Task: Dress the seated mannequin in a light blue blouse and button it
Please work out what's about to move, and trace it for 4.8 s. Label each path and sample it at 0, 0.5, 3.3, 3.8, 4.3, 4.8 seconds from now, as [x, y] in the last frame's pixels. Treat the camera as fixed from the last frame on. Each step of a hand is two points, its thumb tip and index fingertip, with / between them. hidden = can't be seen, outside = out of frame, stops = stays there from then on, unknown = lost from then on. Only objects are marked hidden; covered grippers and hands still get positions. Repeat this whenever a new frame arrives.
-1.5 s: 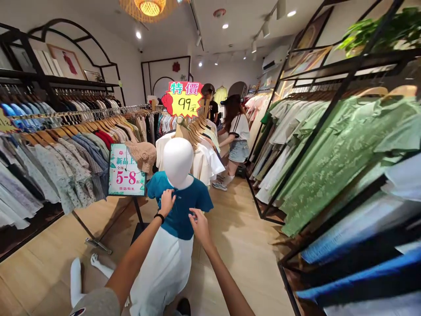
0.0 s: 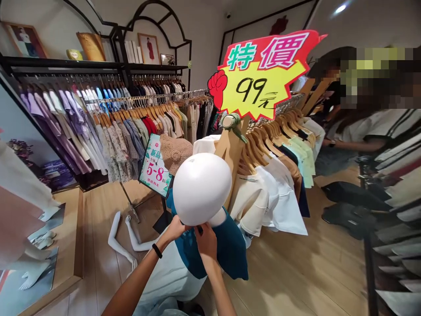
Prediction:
left hand: [195, 224]/[195, 214] [196, 225]/[195, 221] [183, 216]/[183, 217] [180, 218]/[180, 218] stops

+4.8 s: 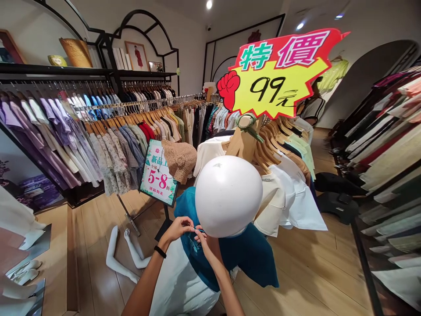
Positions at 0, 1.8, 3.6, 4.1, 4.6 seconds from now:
left hand: [197, 230]/[194, 229] [186, 196]/[184, 203] unknown
right hand: [196, 229]/[195, 229] [266, 262]/[266, 253] [281, 235]/[282, 242] [279, 237]/[280, 245] [281, 245]/[280, 250]

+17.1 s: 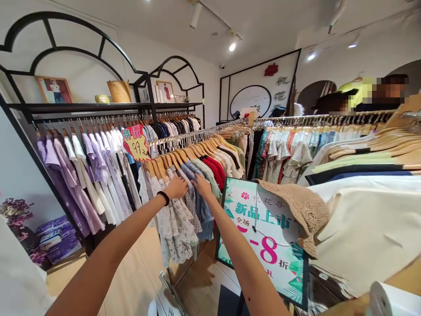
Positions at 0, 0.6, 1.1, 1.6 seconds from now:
light blue blouse: [201, 200] [198, 199] [197, 197] [192, 198]
left hand: [189, 188]/[187, 185] [180, 197]/[180, 190] [177, 198]/[180, 189] [186, 214]/[187, 206]
right hand: [194, 180]/[196, 174] [202, 175]/[204, 171] [201, 176]/[202, 171] [187, 174]/[191, 175]

